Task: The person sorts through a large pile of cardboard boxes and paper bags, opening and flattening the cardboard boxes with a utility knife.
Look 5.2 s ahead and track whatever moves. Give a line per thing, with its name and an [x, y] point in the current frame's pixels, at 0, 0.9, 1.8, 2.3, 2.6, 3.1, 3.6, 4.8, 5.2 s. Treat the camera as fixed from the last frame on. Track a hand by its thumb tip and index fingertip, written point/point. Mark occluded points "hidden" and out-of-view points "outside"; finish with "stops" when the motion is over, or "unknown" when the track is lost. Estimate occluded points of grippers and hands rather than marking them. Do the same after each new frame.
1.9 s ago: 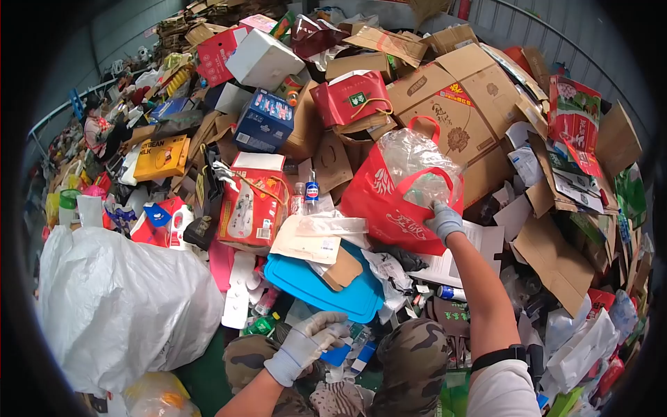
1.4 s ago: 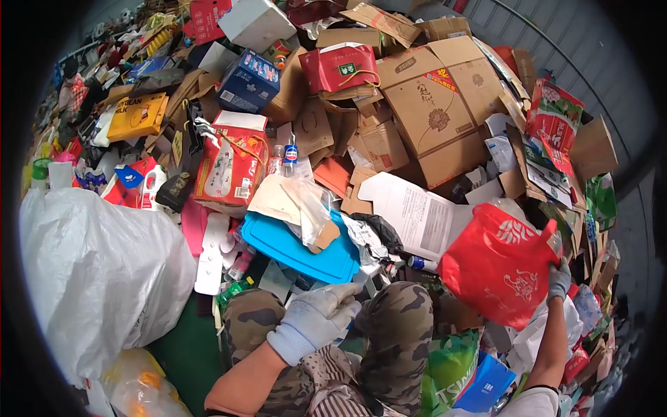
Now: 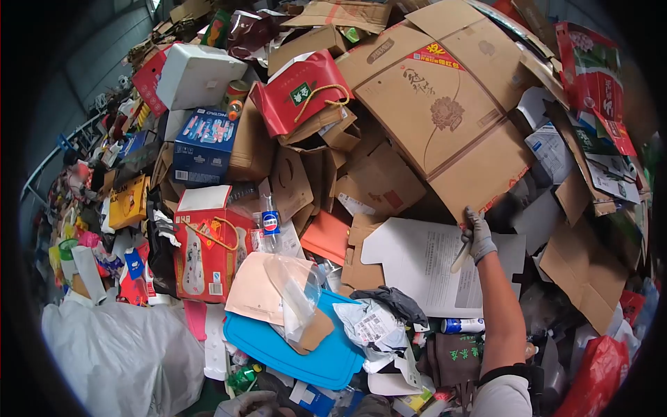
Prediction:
crumpled brown cardboard box with black lettering: hidden hidden hidden hidden hidden [333, 408] [404, 297] outside outside
utility knife: [461, 256] hidden hidden hidden hidden outside [410, 393] outside hidden
left hand: [268, 406]/[272, 390] [290, 390]/[300, 375] unknown
right hand: [469, 206]/[469, 214] outside unknown

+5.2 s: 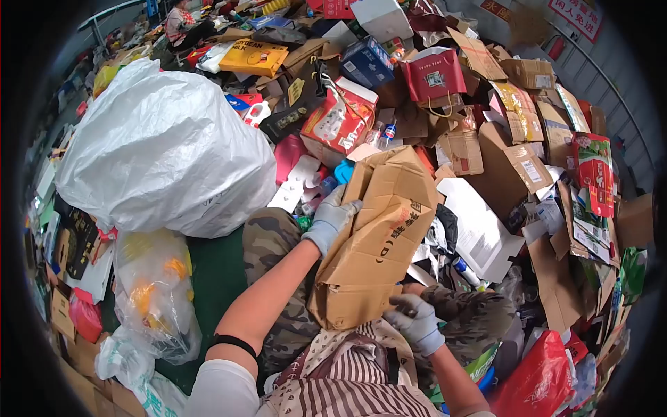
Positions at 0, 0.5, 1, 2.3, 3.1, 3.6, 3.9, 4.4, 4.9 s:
crumpled brown cardboard box with black lettering: [375, 238] [413, 254] [432, 266] [382, 272] [370, 247] [369, 237] [366, 238] [393, 236] [406, 239]
utility knife: hidden hidden hidden hidden [426, 368] [416, 224] [382, 218] [407, 236] hidden
left hand: [361, 201]/[357, 185] [416, 226]/[407, 201] [439, 252]/[433, 220] [397, 214]/[385, 203] [362, 260]/[354, 233] [365, 259]/[358, 238] [362, 264]/[356, 246] [390, 275]/[379, 265] [400, 286]/[395, 276]
right hand: [387, 315]/[391, 302] [412, 300]/[434, 259] [455, 293]/[458, 279] [409, 245]/[411, 217] [441, 307]/[418, 285] [438, 246]/[435, 220] [411, 230]/[410, 220] [448, 235]/[442, 230] [457, 251]/[448, 242]

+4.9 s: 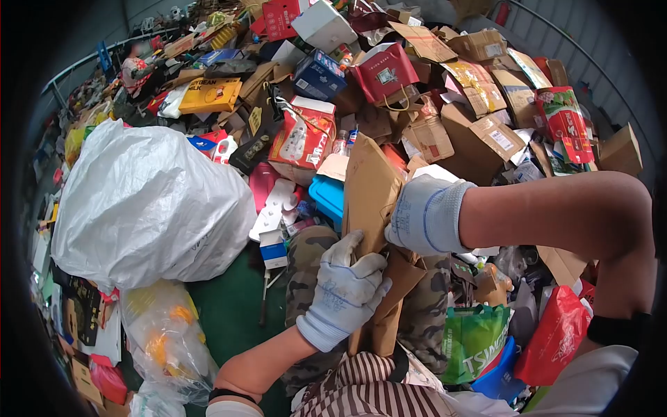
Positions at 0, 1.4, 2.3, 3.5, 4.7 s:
crumpled brown cardboard box with black lettering: [377, 240] [382, 243] [378, 237] [366, 225] [377, 231]
utility knife: hidden hidden [423, 220] [372, 149] [381, 155]
left hand: [383, 285]/[375, 276] [429, 264]/[428, 256] [399, 245]/[392, 250] [361, 175]/[373, 150] [371, 207]/[358, 198]
right hand: [429, 239]/[419, 232] [434, 251]/[433, 237] [408, 239]/[421, 222] [363, 168]/[363, 163] [370, 167]/[372, 167]

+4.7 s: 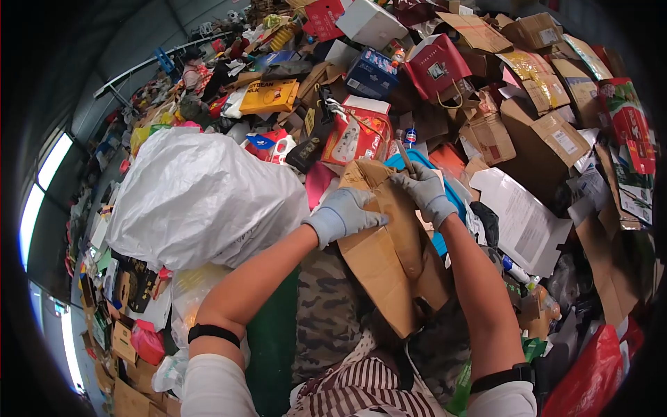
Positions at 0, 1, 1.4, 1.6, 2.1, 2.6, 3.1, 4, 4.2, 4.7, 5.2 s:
crumpled brown cardboard box with black lettering: [394, 245] [388, 254] [390, 252] [391, 257] [396, 266] [402, 270] [396, 267] [398, 257] stops
utility knife: [406, 162] [395, 254] [398, 252] [400, 260] [408, 269] [415, 281] [416, 278] [421, 270] [422, 269] [417, 272] hidden
left hand: [384, 220]/[375, 208] [376, 225]/[374, 228] [368, 236]/[369, 234] [372, 245]/[372, 247] [390, 266]/[389, 266] [387, 256]/[385, 255] [380, 253]/[381, 252] [385, 242]/[384, 242] [384, 241]/[384, 241] [384, 249]/[383, 249] [375, 240]/[375, 242]
right hand: [393, 176]/[397, 175] [398, 262]/[398, 264] [407, 266]/[405, 268] [409, 274]/[410, 272] [416, 283]/[417, 280] [422, 295]/[430, 295] [420, 293]/[428, 292] [429, 284]/[437, 283] [430, 284]/[437, 283] [426, 286]/[433, 284] [441, 302]/[441, 298]

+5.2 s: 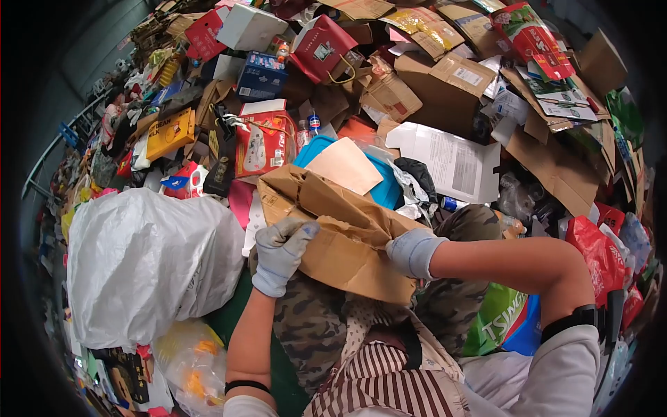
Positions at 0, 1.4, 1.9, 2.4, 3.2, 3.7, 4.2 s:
crumpled brown cardboard box with black lettering: [342, 235] [303, 225] [311, 244] [291, 268] [281, 275] [277, 272] [276, 265]
utility knife: hidden hidden hidden hidden hidden [361, 260] [349, 243]
left hand: [310, 227]/[310, 230] [338, 235]/[321, 227] [352, 258]/[333, 248] [336, 298]/[322, 300] [332, 320]/[322, 323] [314, 306]/[300, 292] [296, 251]/[298, 245]
right hand: [402, 261]/[400, 258] [360, 211]/[368, 215] [363, 227]/[370, 231] [363, 278]/[375, 277] [363, 306]/[372, 303] [368, 267]/[375, 267] [355, 248]/[359, 250]

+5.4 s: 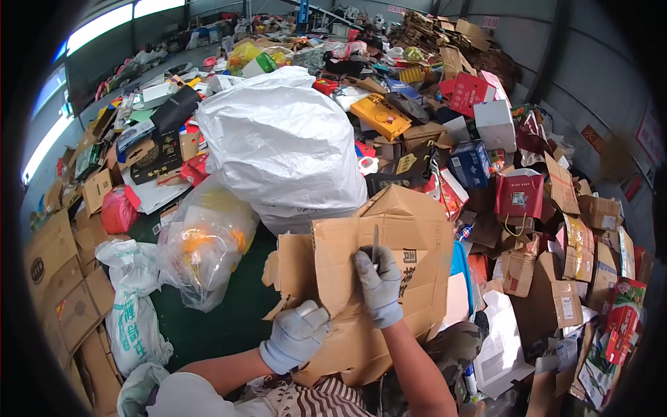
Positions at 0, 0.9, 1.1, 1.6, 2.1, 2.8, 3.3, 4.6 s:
utility knife: [375, 245] hidden hidden hidden [491, 378] [520, 301] hidden [500, 256]
small flattened cardboard box with red tape: [516, 268] [516, 268] [516, 268] [516, 268] [516, 268] [516, 268] [514, 252] [442, 252]

